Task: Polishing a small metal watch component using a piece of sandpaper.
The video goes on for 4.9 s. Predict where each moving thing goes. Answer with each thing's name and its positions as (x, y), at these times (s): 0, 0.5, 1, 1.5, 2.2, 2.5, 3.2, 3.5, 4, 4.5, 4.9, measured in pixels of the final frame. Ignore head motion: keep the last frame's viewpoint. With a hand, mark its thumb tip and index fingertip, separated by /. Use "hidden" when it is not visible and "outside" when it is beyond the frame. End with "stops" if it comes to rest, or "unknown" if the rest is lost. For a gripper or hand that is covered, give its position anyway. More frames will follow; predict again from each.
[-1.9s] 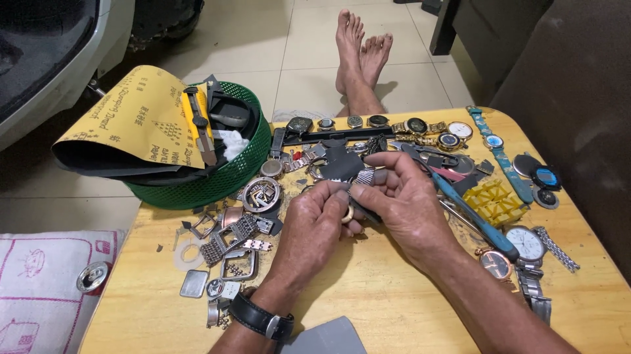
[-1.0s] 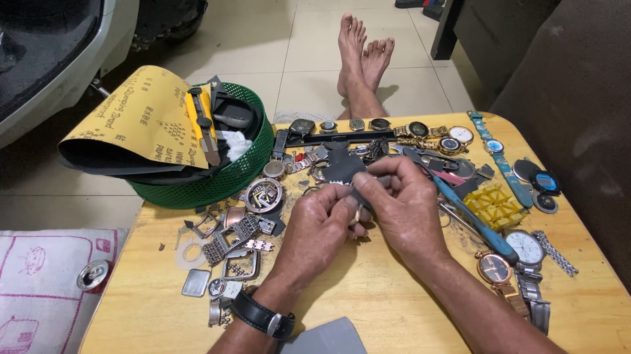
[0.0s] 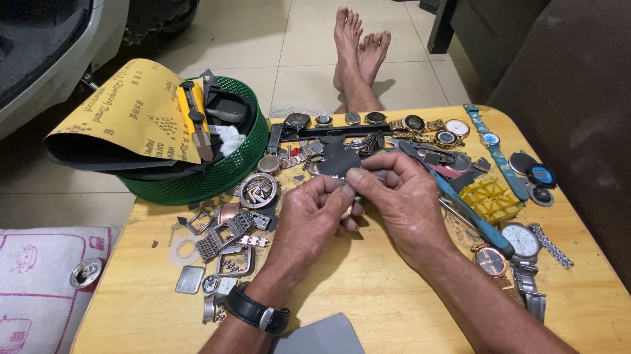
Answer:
silver metal-band watch with gold case: (350, 201) (355, 198) (350, 193) (345, 193) (357, 193) (361, 195) (351, 192) (356, 192) (356, 192) (351, 188) (359, 190)
small folded piece of gray sandpaper: (371, 181) (378, 180) (375, 188) (373, 189) (379, 179) (380, 190) (372, 180) (368, 186) (364, 187) (361, 193) (371, 184)
left hand: (350, 189)/(356, 194) (354, 201)/(361, 192) (354, 205)/(361, 191) (349, 201)/(357, 190) (358, 200)/(361, 203) (359, 203)/(364, 203) (347, 196)/(358, 198) (348, 194)/(359, 203) (346, 191)/(362, 199) (341, 192)/(358, 198) (347, 193)/(362, 202)
right hand: (352, 175)/(363, 164) (354, 174)/(367, 161) (348, 181)/(360, 162) (350, 183)/(356, 170) (359, 169)/(375, 154) (364, 169)/(377, 154) (347, 179)/(349, 160) (360, 178)/(357, 160) (363, 176)/(370, 152) (357, 178)/(371, 155) (369, 167)/(373, 155)

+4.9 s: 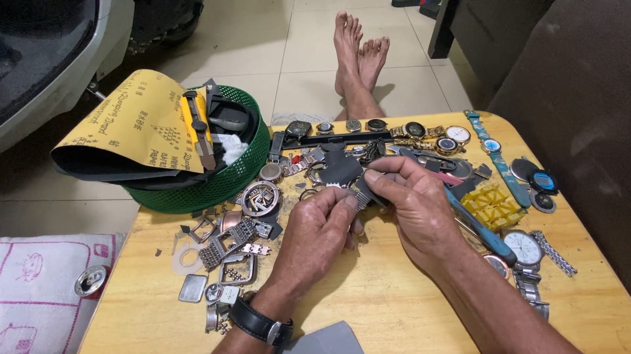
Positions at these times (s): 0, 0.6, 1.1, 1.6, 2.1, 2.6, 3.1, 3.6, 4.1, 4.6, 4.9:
silver metal-band watch with gold case: (360, 199) (354, 194) (358, 198) (355, 198) (352, 193) (361, 199) (355, 200) (359, 204) (357, 212) (361, 206) (358, 204)
small folded piece of gray sandpaper: (372, 192) (369, 201) (372, 194) (370, 206) (367, 206) (377, 190) (375, 199) (375, 191) (371, 198) stops
left hand: (347, 201)/(363, 210) (350, 204)/(360, 213) (345, 200)/(361, 209) (342, 199)/(358, 207) (342, 198)/(355, 208) (354, 204)/(365, 210) (353, 206)/(366, 212) (352, 209)/(364, 212) (351, 209)/(364, 215) (361, 211)/(367, 220) (360, 216)/(367, 215)
right hand: (369, 176)/(374, 164) (367, 191)/(367, 165) (367, 178)/(374, 164) (361, 189)/(373, 162) (352, 195)/(365, 168) (369, 175)/(378, 166) (359, 195)/(369, 167) (364, 186)/(374, 169) (361, 189)/(375, 167) (359, 189)/(369, 177) (361, 193)/(356, 181)

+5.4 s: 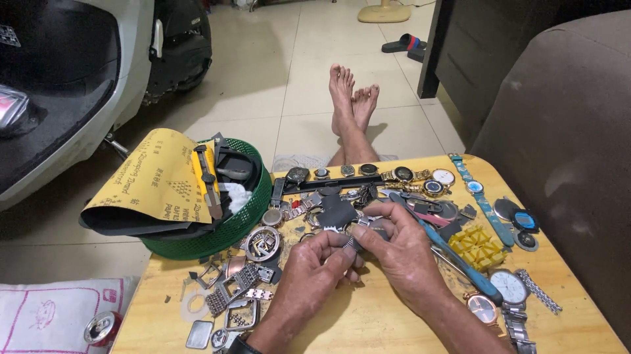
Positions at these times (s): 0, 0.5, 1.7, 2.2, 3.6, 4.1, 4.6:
left hand: (351, 253)/(357, 250) (349, 245)/(353, 243) (349, 252)/(353, 246) (356, 253)/(358, 263) (345, 249)/(359, 250) (339, 243)/(354, 243) (343, 242)/(356, 243)
right hand: (358, 234)/(365, 211) (356, 234)/(363, 204) (358, 227)/(367, 208) (356, 230)/(350, 217) (360, 229)/(365, 209) (348, 233)/(360, 207) (364, 213)/(374, 203)

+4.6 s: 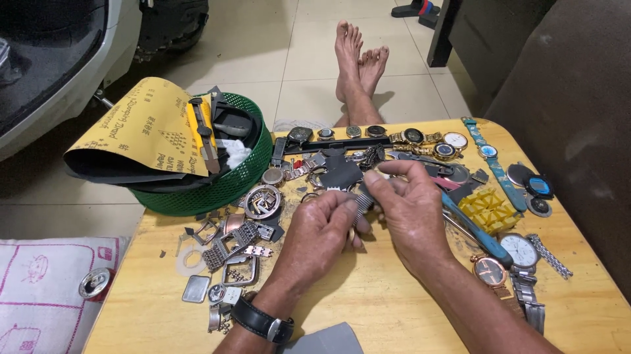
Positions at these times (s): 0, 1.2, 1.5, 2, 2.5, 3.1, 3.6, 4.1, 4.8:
silver metal-band watch with gold case: (361, 204) (358, 205) (356, 205) (346, 207) (350, 203) (354, 213) (358, 206) stops
small folded piece of gray sandpaper: (375, 192) (371, 192) (370, 194) (366, 201) (372, 199) (370, 186) (378, 189) (370, 196) (365, 203)
left hand: (347, 206)/(361, 207) (349, 206)/(361, 214) (348, 207)/(360, 214) (337, 200)/(352, 207) (345, 204)/(358, 208) (351, 196)/(359, 198) (359, 211)/(367, 205) (353, 208)/(366, 206) (352, 209)/(367, 209)
right hand: (371, 176)/(382, 166) (364, 181)/(377, 170) (362, 183)/(374, 170) (355, 193)/(359, 185) (351, 194)/(373, 167) (353, 186)/(361, 177) (364, 186)/(373, 172) (354, 191)/(366, 176) (356, 190)/(367, 169)

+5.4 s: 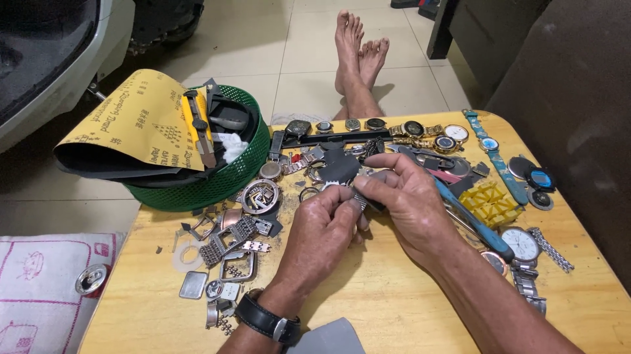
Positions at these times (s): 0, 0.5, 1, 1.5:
small folded piece of gray sandpaper: (371, 198) (372, 188) stops
left hand: (351, 206)/(364, 209) (367, 209)/(372, 217) (359, 204)/(365, 216) (361, 206)/(364, 219)

